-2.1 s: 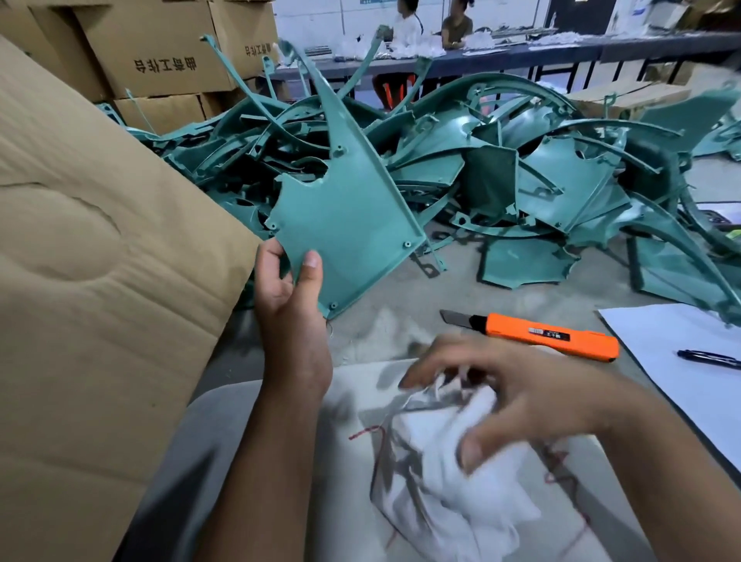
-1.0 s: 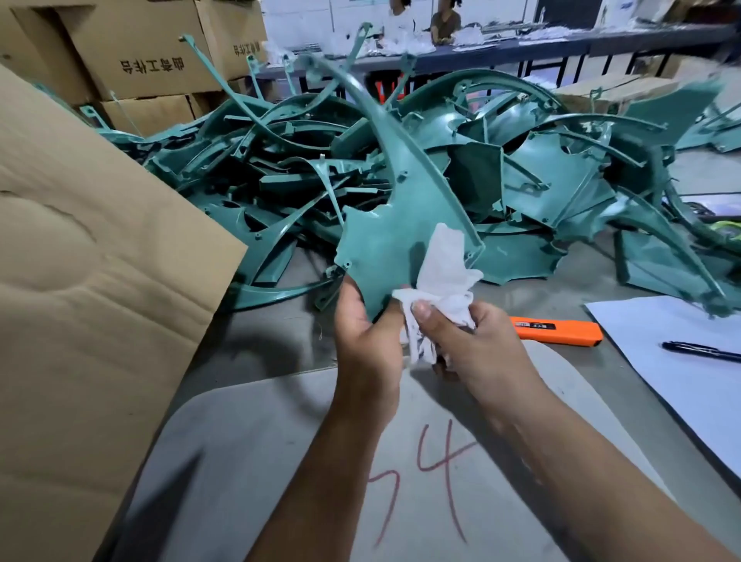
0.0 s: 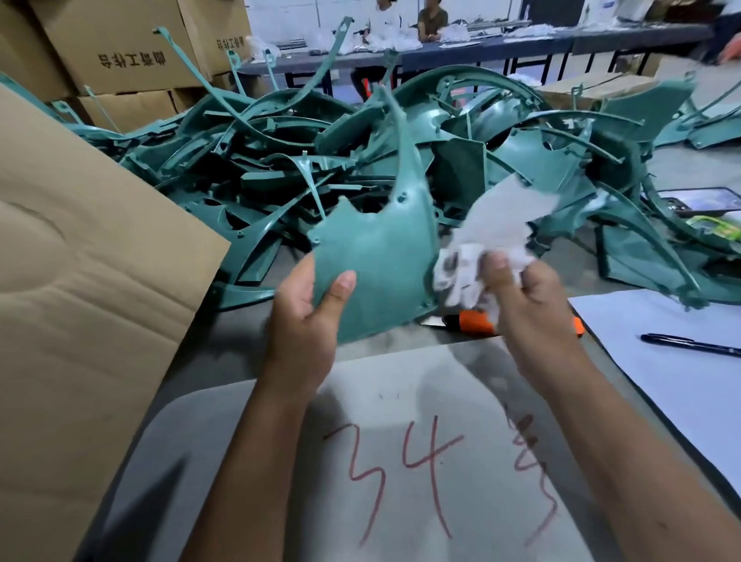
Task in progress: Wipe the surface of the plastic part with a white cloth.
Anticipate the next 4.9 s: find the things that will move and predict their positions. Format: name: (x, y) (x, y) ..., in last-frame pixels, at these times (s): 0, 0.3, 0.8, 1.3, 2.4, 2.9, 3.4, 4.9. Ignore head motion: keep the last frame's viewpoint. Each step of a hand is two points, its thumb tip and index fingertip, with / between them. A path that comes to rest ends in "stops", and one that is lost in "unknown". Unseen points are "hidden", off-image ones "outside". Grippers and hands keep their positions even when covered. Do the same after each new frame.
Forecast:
green plastic part with long curved arm: (382, 257) (415, 255) (422, 270) (359, 270) (395, 309) (398, 302) (342, 285) (398, 339)
white cloth: (484, 255) (502, 257) (535, 260) (511, 274) (450, 304) (446, 308) (495, 353) (459, 298)
left hand: (348, 275)/(355, 248) (389, 285)/(383, 269) (402, 310)/(400, 338) (327, 286)/(341, 271) (368, 282)/(384, 296) (368, 280)/(379, 281) (322, 270)/(342, 268) (393, 310)/(389, 317)
right hand: (489, 248)/(466, 277) (461, 261)/(447, 253) (508, 243)/(479, 245) (490, 252)/(481, 256) (453, 270)/(404, 295) (416, 284)/(416, 335) (505, 365)/(476, 351) (433, 300)/(423, 306)

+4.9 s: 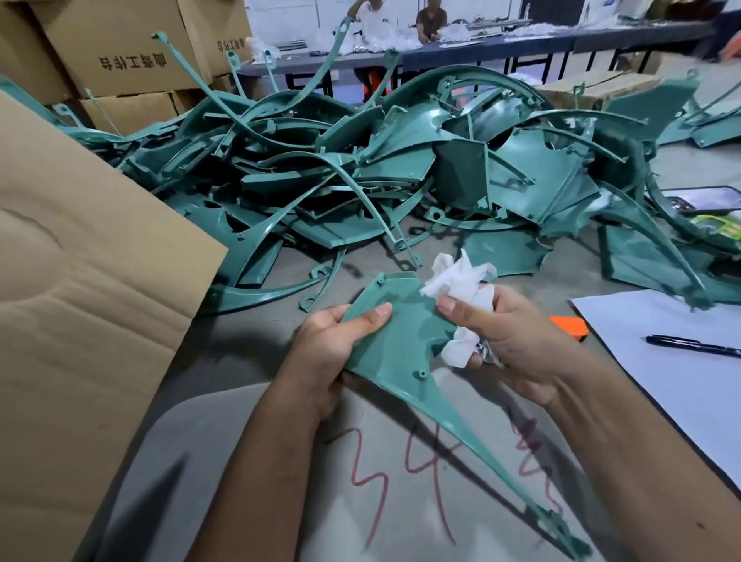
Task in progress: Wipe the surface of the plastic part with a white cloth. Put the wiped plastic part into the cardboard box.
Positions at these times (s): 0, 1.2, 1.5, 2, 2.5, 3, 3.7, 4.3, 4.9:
green plastic part with long curved arm: (399, 342) (401, 291) (357, 267) (369, 274) (367, 265) (397, 215) outside hidden hidden
white cloth: (461, 301) (465, 264) (453, 290) (453, 306) (437, 304) (393, 361) (396, 387) stops
left hand: (394, 313)/(390, 319) (365, 279)/(376, 269) (312, 274)/(318, 258) (327, 280)/(337, 265) (323, 292)/(329, 277) (347, 203)/(357, 236) outside unknown
right hand: (435, 303)/(425, 308) (450, 267)/(443, 259) (444, 282)/(440, 277) (446, 271)/(418, 275) (452, 276)/(425, 279) (387, 345)/(420, 394) outside unknown

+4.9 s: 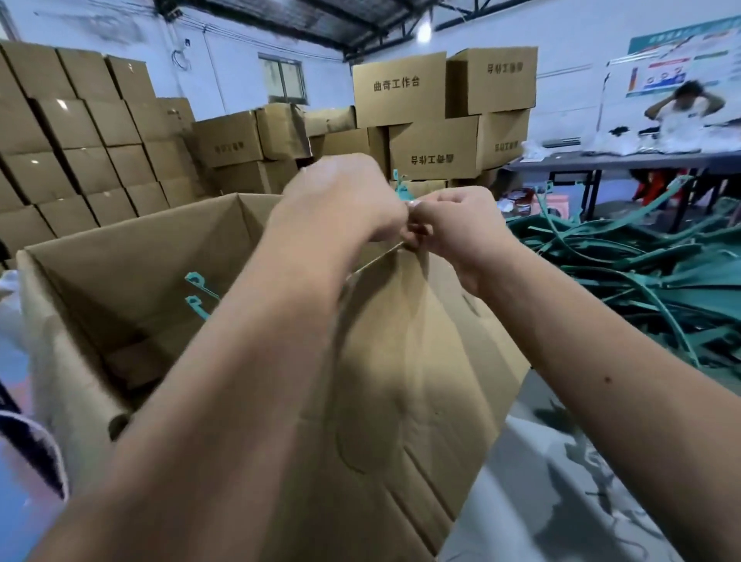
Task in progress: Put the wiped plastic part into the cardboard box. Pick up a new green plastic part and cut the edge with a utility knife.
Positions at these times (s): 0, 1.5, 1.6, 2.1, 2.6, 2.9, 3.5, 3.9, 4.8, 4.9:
green plastic part with long curved arm: hidden (645, 305) (653, 300) (657, 379) (653, 377) (596, 348) (633, 398) (628, 404) (614, 394) (605, 396)
left hand: (391, 209)/(361, 209) (674, 429)/(682, 418) (671, 425)/(682, 414) (638, 398)/(637, 373) (647, 402)/(653, 369) (611, 382)/(596, 358) (635, 393)/(630, 393) (620, 381)/(627, 383) (636, 378)/(614, 368) (604, 383)/(612, 375)
right hand: (412, 217)/(404, 224) (639, 336)/(631, 349) (663, 342)/(653, 347) outside outside outside outside (738, 434)/outside outside outside

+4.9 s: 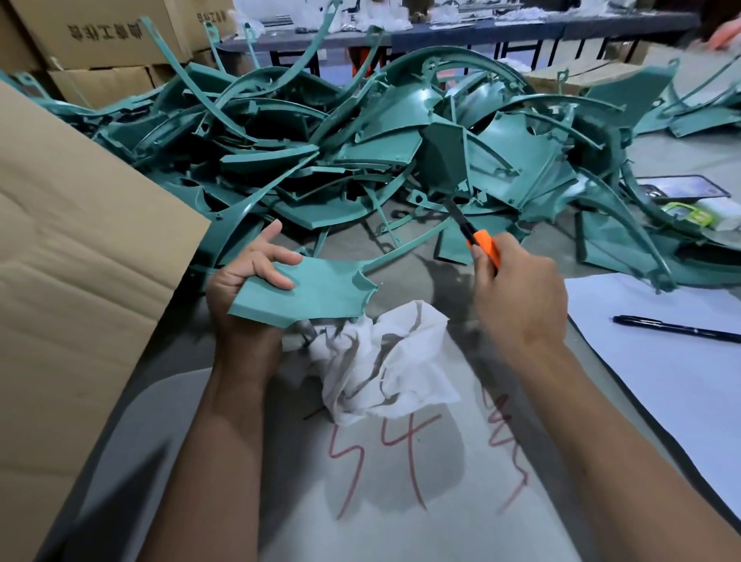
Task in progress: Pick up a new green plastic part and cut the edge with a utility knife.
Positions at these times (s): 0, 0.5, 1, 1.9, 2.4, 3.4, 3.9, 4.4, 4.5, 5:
green plastic part with long curved arm: (313, 290) (329, 296) (322, 301) (331, 306) (330, 303) (330, 301) (307, 285) (313, 291) (317, 292) (302, 287)
orange utility knife: (483, 246) (417, 272) (445, 272) (394, 296) (483, 251) (466, 259) (404, 272) (400, 283) (404, 279) (412, 283)
left hand: (300, 280)/(299, 268) (301, 268)/(311, 278) (312, 279)/(304, 288) (305, 285)/(314, 297) (306, 293)/(310, 295) (295, 292)/(306, 297) (281, 275)/(283, 281) (295, 273)/(296, 277) (299, 277)/(299, 277) (294, 261)/(282, 271)
right hand: (482, 245)/(497, 270) (422, 264)/(430, 297) (452, 259)/(466, 302) (405, 289)/(405, 304) (490, 247)/(484, 254) (471, 260)/(465, 255) (420, 263)/(406, 262) (414, 275)/(398, 280) (418, 271)/(402, 274) (421, 273)/(397, 269)

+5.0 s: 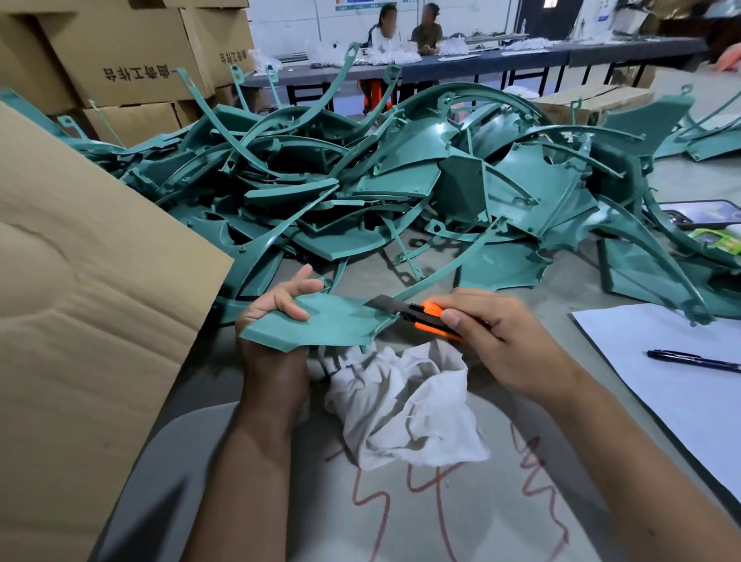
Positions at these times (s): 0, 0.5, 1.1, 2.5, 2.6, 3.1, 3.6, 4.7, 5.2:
green plastic part with long curved arm: (324, 322) (321, 322) (323, 317) (316, 317) (315, 316) (312, 317) (352, 301) (359, 297) (369, 294)
orange utility knife: (438, 320) (443, 304) (424, 313) (413, 322) (411, 332) (416, 322) (437, 291) (420, 301) (445, 286)
left hand: (316, 296)/(305, 306) (290, 299)/(296, 303) (290, 313)/(294, 313) (287, 315)/(294, 316) (287, 317)/(296, 316) (288, 325)/(295, 319) (342, 308)/(351, 307) (365, 299)/(353, 297) (377, 301)/(363, 301)
right hand: (445, 306)/(419, 302) (453, 293)/(431, 294) (434, 301)/(425, 308) (427, 309)/(414, 317) (422, 316)/(403, 321) (428, 307)/(411, 309) (444, 297)/(434, 288) (431, 302)/(415, 293) (446, 285)/(437, 275)

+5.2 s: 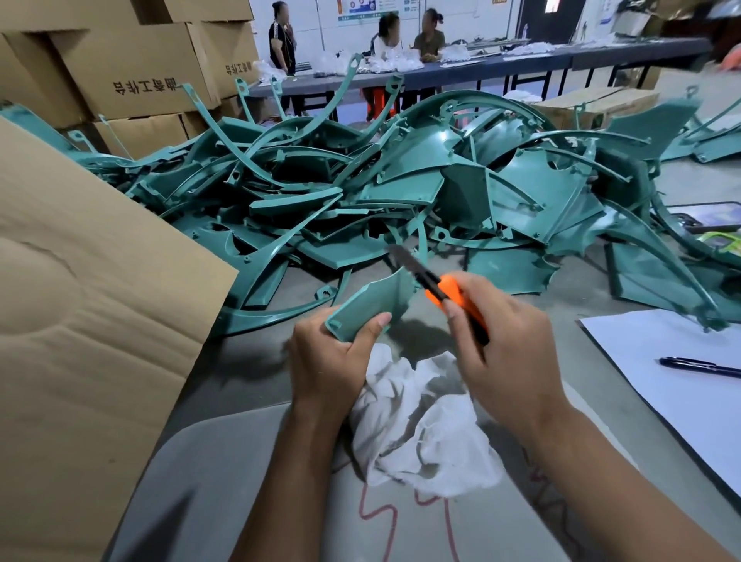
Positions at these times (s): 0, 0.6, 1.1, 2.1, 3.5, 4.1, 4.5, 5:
green plastic part with long curved arm: (373, 304) (377, 302) (391, 262) (376, 292) hidden (359, 277) (382, 277) (392, 296)
orange utility knife: (449, 295) (450, 291) (496, 286) (495, 295) (401, 360) (401, 351) (443, 306) (503, 278)
left hand: (381, 311)/(367, 311) (388, 315)/(385, 304) (380, 292)/(381, 296) (382, 306)/(366, 313) unknown
right hand: (450, 295)/(441, 284) (453, 292)/(446, 279) (449, 290)/(472, 294) (452, 288)/(473, 303) (398, 349)/(400, 372) (398, 348)/(408, 369) (440, 304)/(449, 332) (499, 278)/(504, 303)

